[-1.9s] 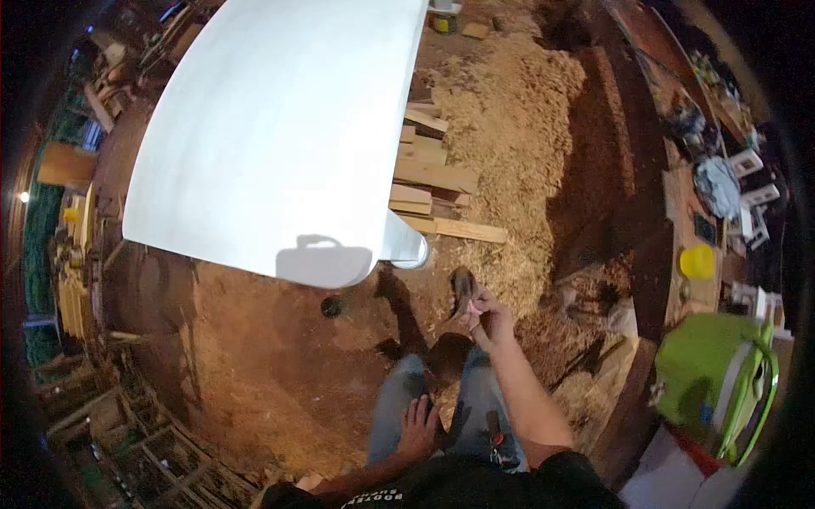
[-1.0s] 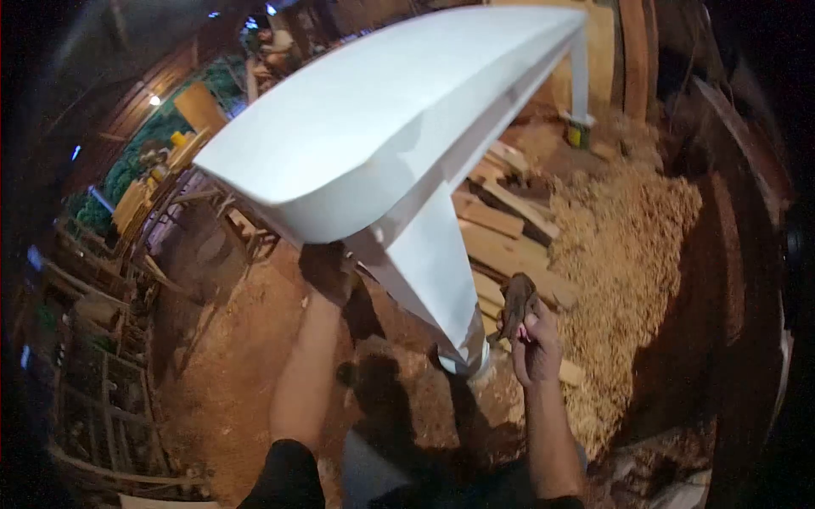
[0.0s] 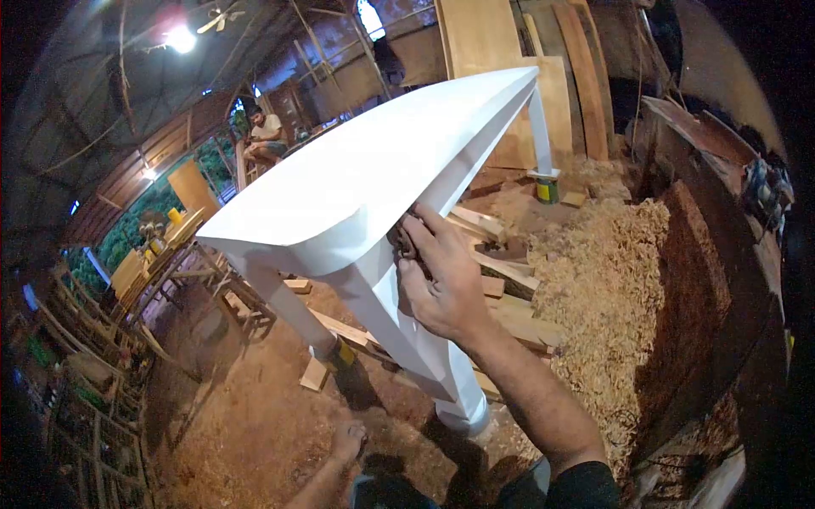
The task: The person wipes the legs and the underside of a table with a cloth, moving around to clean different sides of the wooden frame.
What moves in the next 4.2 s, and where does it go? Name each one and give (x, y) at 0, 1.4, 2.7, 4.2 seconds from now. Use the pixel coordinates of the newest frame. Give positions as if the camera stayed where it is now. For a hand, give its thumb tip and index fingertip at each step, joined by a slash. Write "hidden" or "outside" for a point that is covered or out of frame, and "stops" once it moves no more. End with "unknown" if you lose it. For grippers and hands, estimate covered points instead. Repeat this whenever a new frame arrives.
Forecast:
brown stained cloth: (405, 238) (402, 239) (427, 350) (481, 400)
left hand: (361, 428)/(362, 425) (365, 448)/(366, 445) stops
right hand: (413, 257)/(411, 219) (411, 256)/(405, 223) (432, 373)/(432, 354) (485, 397)/(482, 393)

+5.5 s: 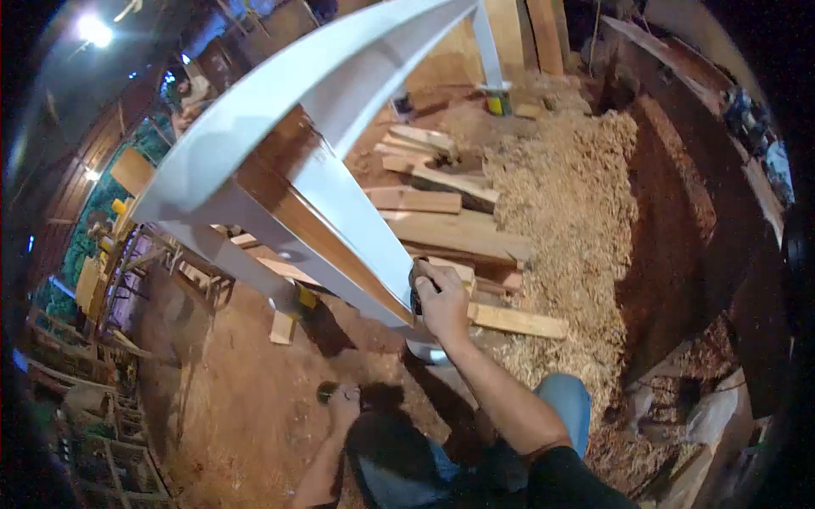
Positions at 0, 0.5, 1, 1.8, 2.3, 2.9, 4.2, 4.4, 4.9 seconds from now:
brown stained cloth: (418, 282) (314, 134) (356, 203) (442, 336) (290, 139) (441, 333) hidden hidden (289, 187)
right hand: (422, 278)/(422, 264) (321, 152)/(323, 129) (364, 218)/(364, 193) (443, 330)/(442, 322) (306, 173)/(301, 145) (434, 335)/(441, 323) (369, 317)/(402, 268) (376, 321)/(409, 278) (259, 295)/(289, 195)

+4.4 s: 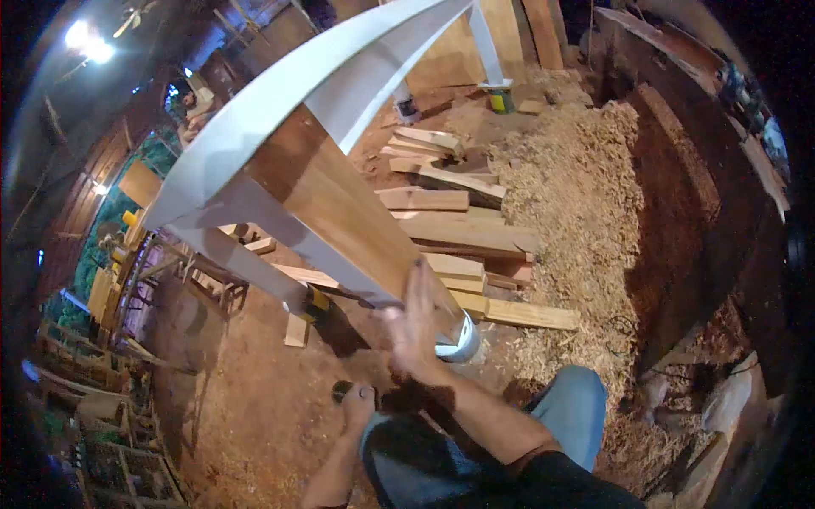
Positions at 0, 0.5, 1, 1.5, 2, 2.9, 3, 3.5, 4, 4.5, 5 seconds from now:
brown stained cloth: hidden (297, 178) (270, 176) (280, 168) (298, 125) (297, 158) (295, 156) (300, 152) (399, 235) (419, 260) (412, 282)
left hand: (369, 388)/(367, 388) (371, 390)/(366, 383) (373, 385)/(369, 380) (371, 383)/(367, 380) (368, 386)/(365, 383) (220, 273)/(223, 277) (230, 265)/(235, 267) (223, 214)/(234, 186) (230, 205)/(228, 191) (244, 208)/(239, 194) (259, 203)/(248, 193)
right hand: (385, 310)/(416, 269) (271, 280)/(298, 185) (251, 280)/(254, 175) (262, 276)/(268, 171) (268, 212)/(297, 125) (292, 219)/(306, 141) (290, 219)/(303, 140) (295, 214)/(310, 140) (379, 274)/(401, 230) (397, 291)/(416, 259) (370, 314)/(401, 266)

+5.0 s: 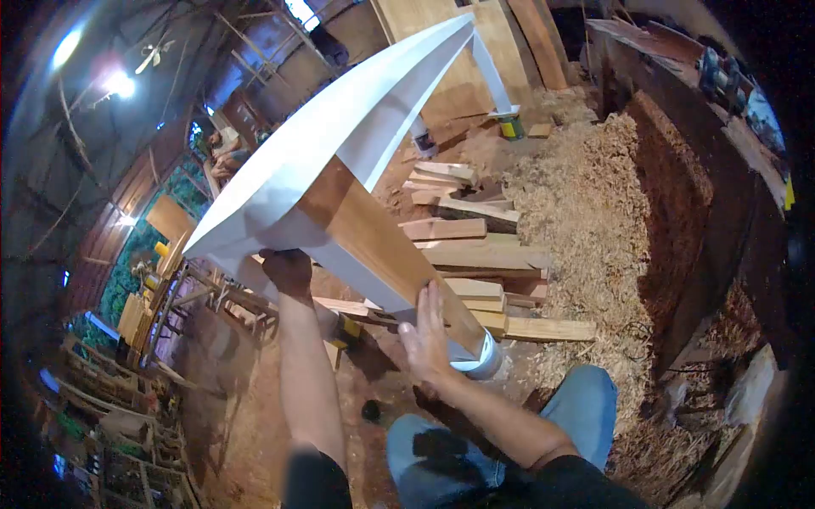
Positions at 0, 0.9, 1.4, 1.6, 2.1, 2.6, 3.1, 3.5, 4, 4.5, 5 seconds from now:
brown stained cloth: (429, 293) (479, 351) (470, 326) (473, 313) (483, 341) (478, 346) (457, 320) (357, 195) (411, 260) (482, 341) (415, 255)
left hand: (299, 234)/(288, 226) (294, 243)/(279, 247) (295, 242)/(280, 239) (296, 243)/(281, 240) (292, 242)/(278, 243) (295, 242)/(289, 242) (274, 236)/(280, 228) (264, 241)/(278, 223) (262, 245)/(280, 231) (292, 240)/(287, 240) (271, 241)/(284, 233)
right hand: (396, 320)/(420, 281) (473, 348)/(479, 345) (463, 327)/(468, 319) (452, 322)/(461, 299) (481, 336)/(485, 331) (475, 340)/(477, 338) (438, 322)/(453, 307) (303, 232)/(329, 173) (374, 290)/(394, 247) (479, 334)/(481, 327) (368, 263)/(386, 221)

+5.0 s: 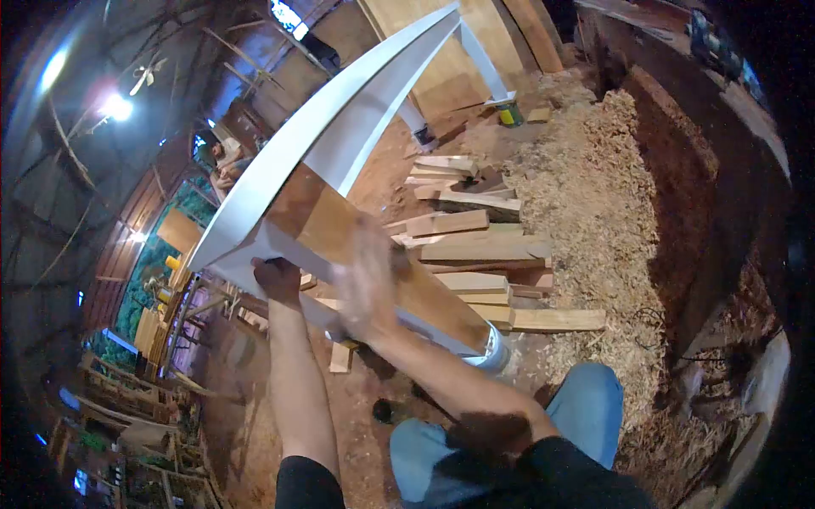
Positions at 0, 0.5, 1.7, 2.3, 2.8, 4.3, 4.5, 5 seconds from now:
brown stained cloth: (387, 256) (464, 310) (298, 180) (323, 190) (310, 190) (311, 180) (317, 183) (318, 190)
left hand: (263, 250)/(276, 241) (286, 252)/(274, 260) (250, 253)/(259, 231) (252, 252)/(263, 231) (250, 253)/(261, 231) (257, 247)/(260, 229) (250, 252)/(258, 228) (245, 253)/(253, 226)
right hand: (339, 268)/(357, 224) (444, 314)/(453, 292) (296, 194)/(302, 163) (308, 243)/(321, 190) (306, 243)/(314, 190) (312, 176)/(316, 170) (324, 179)/(324, 168) (314, 173)/(316, 160)

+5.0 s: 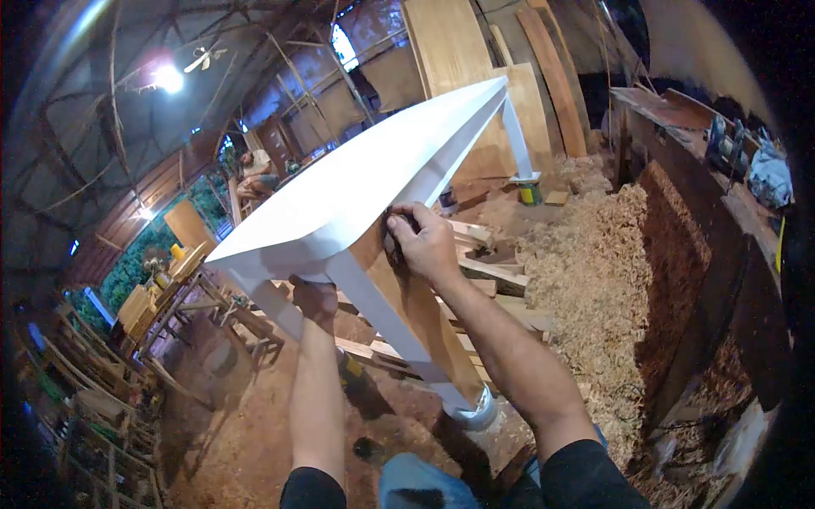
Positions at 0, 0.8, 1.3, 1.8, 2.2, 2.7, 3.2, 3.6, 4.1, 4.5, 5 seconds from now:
brown stained cloth: (393, 235) (391, 227) (388, 229) (394, 240) (397, 221) (384, 227) (460, 340) (484, 394) (495, 391) (390, 281) (411, 303)
left hand: (288, 269)/(303, 247) (316, 266)/(314, 249) (299, 267)/(308, 250) (296, 268)/(309, 249) (290, 270)/(304, 249) (299, 270)/(310, 253) (297, 274)/(312, 263) (312, 273)/(318, 272) (321, 275)/(308, 268) (294, 267)/(305, 255) (331, 274)/(323, 266)
right hand: (396, 220)/(397, 209) (392, 224)/(392, 213) (391, 222)/(391, 213) (401, 224)/(404, 215) (399, 231)/(407, 203) (370, 261)/(389, 222) (446, 358)/(462, 334) (472, 400)/(482, 385) (504, 382)/(502, 380) (403, 295)/(403, 266) (401, 324)/(408, 297)

